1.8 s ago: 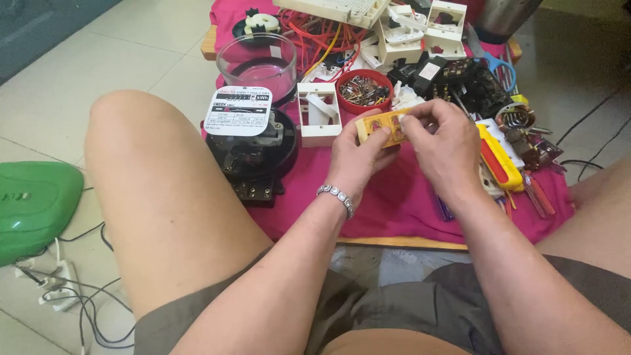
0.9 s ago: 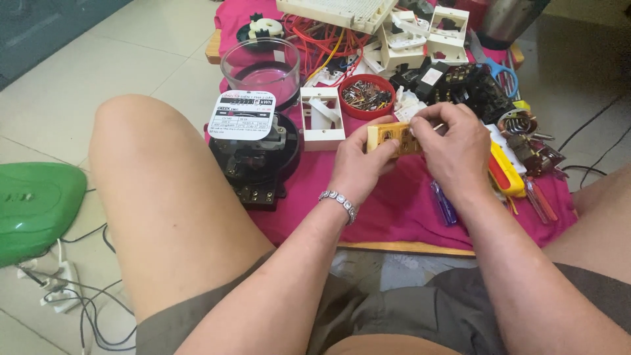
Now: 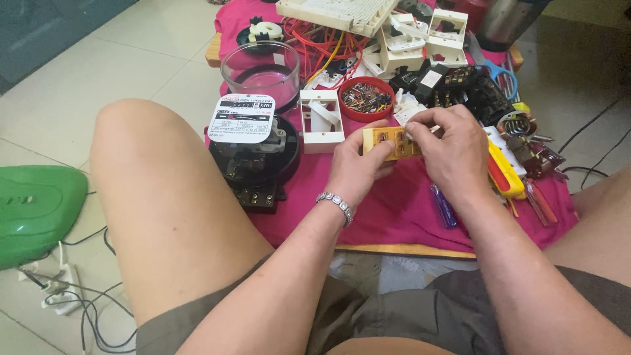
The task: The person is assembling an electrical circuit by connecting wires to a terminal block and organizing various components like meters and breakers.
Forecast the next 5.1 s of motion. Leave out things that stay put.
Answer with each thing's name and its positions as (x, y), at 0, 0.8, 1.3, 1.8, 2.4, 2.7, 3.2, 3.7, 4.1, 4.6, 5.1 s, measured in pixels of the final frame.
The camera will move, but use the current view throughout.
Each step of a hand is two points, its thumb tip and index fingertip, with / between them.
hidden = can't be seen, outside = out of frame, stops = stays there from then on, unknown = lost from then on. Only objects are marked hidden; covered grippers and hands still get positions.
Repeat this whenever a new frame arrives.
small white tissue wad: (407, 131) (397, 130) (402, 132) (418, 125) (398, 134) (390, 140) (384, 143) stops
left hand: (394, 145)/(385, 121) (394, 147)/(387, 124) (393, 145)/(384, 125) (397, 160)/(377, 136) (394, 153)/(381, 135) (392, 158)/(381, 136) (390, 153)/(379, 133) (394, 154)/(379, 134) (391, 153)/(379, 129) (395, 161)/(384, 127) (391, 164)/(382, 129)
right hand: (414, 128)/(415, 124) (403, 132)/(404, 126) (407, 131)/(409, 128) (421, 121)/(424, 118) (403, 136)/(409, 128) (393, 142)/(399, 137) (388, 144)/(386, 136) (394, 145)/(392, 138) (388, 143)/(389, 133) stops

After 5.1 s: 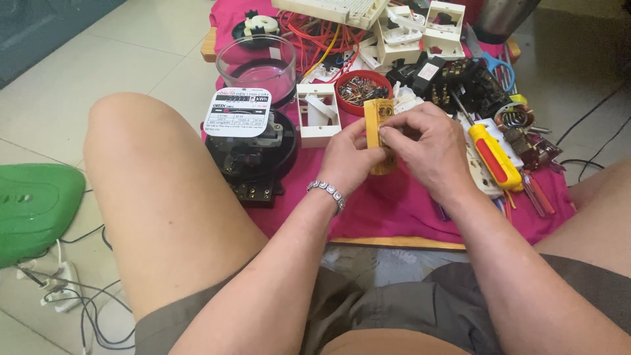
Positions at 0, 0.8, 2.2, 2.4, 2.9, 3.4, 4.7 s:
yellow power socket block: (378, 136) (377, 137) (387, 143) (391, 155) (382, 134) stops
small white tissue wad: (381, 131) (380, 133) (392, 124) (384, 126) (397, 121) (395, 125) (399, 118)
left hand: (386, 155)/(378, 120) (383, 156)/(378, 121) (395, 154)/(387, 126) (395, 157)/(391, 134) (383, 158)/(386, 132) (382, 155)/(384, 125) (382, 153)/(386, 122)
right hand: (383, 133)/(384, 127) (381, 134)/(383, 128) (393, 128)/(399, 122) (389, 125)/(388, 121) (400, 119)/(403, 116) (397, 122)/(399, 116) (401, 109)/(399, 111)

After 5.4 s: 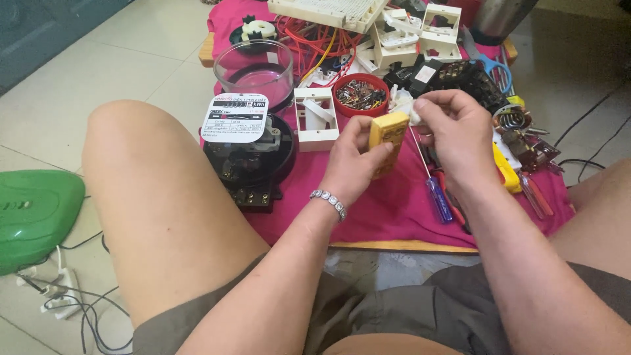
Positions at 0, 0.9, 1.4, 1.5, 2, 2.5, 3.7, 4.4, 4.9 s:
yellow power socket block: (386, 141) (380, 140) (378, 140) (384, 144) (372, 146) (378, 140) (383, 143) (381, 142) (373, 133)
small white tissue wad: (414, 114) (387, 123) (385, 121) (398, 113) (377, 128) (390, 120) (425, 124) (399, 128) (389, 137)
left hand: (392, 150)/(384, 126) (388, 152)/(385, 130) (387, 152)/(383, 130) (390, 149)/(385, 125) (381, 155)/(377, 128) (386, 153)/(380, 135) (383, 146)/(365, 117) (391, 150)/(376, 122) (378, 140)/(363, 114)
right hand: (420, 104)/(424, 100) (395, 127)/(393, 118) (393, 126)/(391, 118) (408, 117)/(405, 110) (384, 132)/(381, 121) (391, 127)/(390, 121) (427, 129)/(430, 120) (403, 129)/(405, 120) (391, 138)/(393, 131)

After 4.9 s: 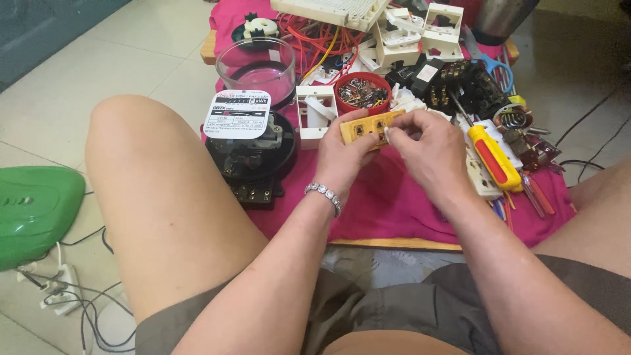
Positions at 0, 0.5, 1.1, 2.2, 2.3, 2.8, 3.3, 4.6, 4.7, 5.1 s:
small white tissue wad: (388, 134) (400, 124) (392, 129) (387, 133) (389, 130) (395, 120) (392, 125) stops
right hand: (391, 135)/(393, 128) (410, 121)/(406, 112) (398, 132)/(396, 123) (384, 140)/(385, 124) (390, 134)/(388, 123) (400, 125)/(401, 117) (393, 126)/(395, 122) (393, 133)/(389, 124) (400, 132)/(395, 124) (395, 133)/(390, 126)

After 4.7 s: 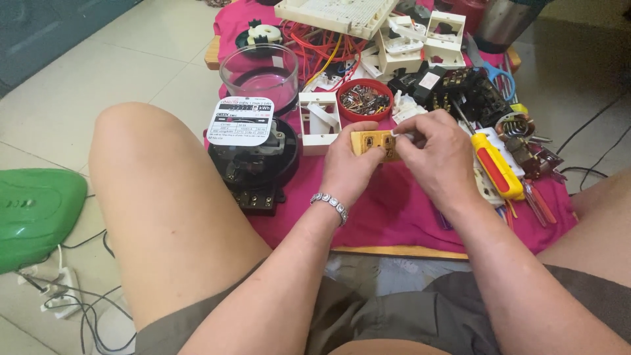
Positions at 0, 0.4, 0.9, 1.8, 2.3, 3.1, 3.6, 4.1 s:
small white tissue wad: (394, 134) (391, 137) (388, 137) (381, 136) (385, 131) (376, 132) (375, 136) (381, 133)
left hand: (381, 153)/(375, 126) (382, 153)/(376, 126) (383, 153)/(378, 127) (360, 123)/(376, 119) (369, 129)/(388, 123) (373, 131)/(395, 127) (368, 133)/(391, 128) (368, 129)/(391, 125)
right hand: (403, 141)/(397, 133) (397, 141)/(393, 135) (395, 143)/(390, 134) (381, 141)/(381, 134) (388, 135)/(392, 127) (378, 139)/(380, 129) (376, 139)/(377, 131) (381, 138)/(381, 130)

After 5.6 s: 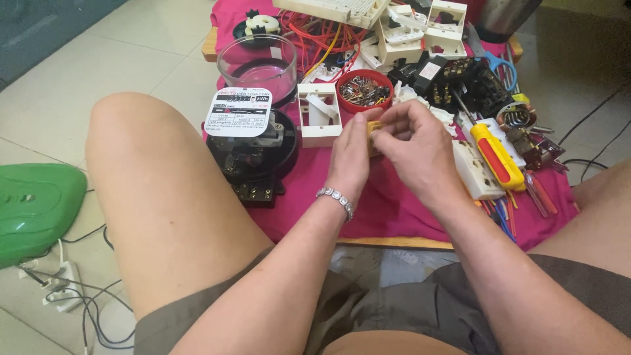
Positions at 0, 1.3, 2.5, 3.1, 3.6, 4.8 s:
yellow power socket block: (374, 135) (384, 129) (395, 118) (395, 119) (385, 135) (376, 120)
small white tissue wad: (375, 134) (382, 145) (384, 145) (383, 148) (399, 135) (383, 134)
left hand: (363, 114)/(386, 109) (368, 122)/(390, 112) (371, 124)/(391, 104) (372, 126)/(393, 107) (356, 118)/(377, 109) (350, 109)/(355, 105)
right hand: (378, 138)/(382, 122) (376, 132)/(390, 117) (377, 134)/(394, 123) (374, 137)/(393, 124) (402, 126)/(414, 112) (382, 146)/(385, 124)

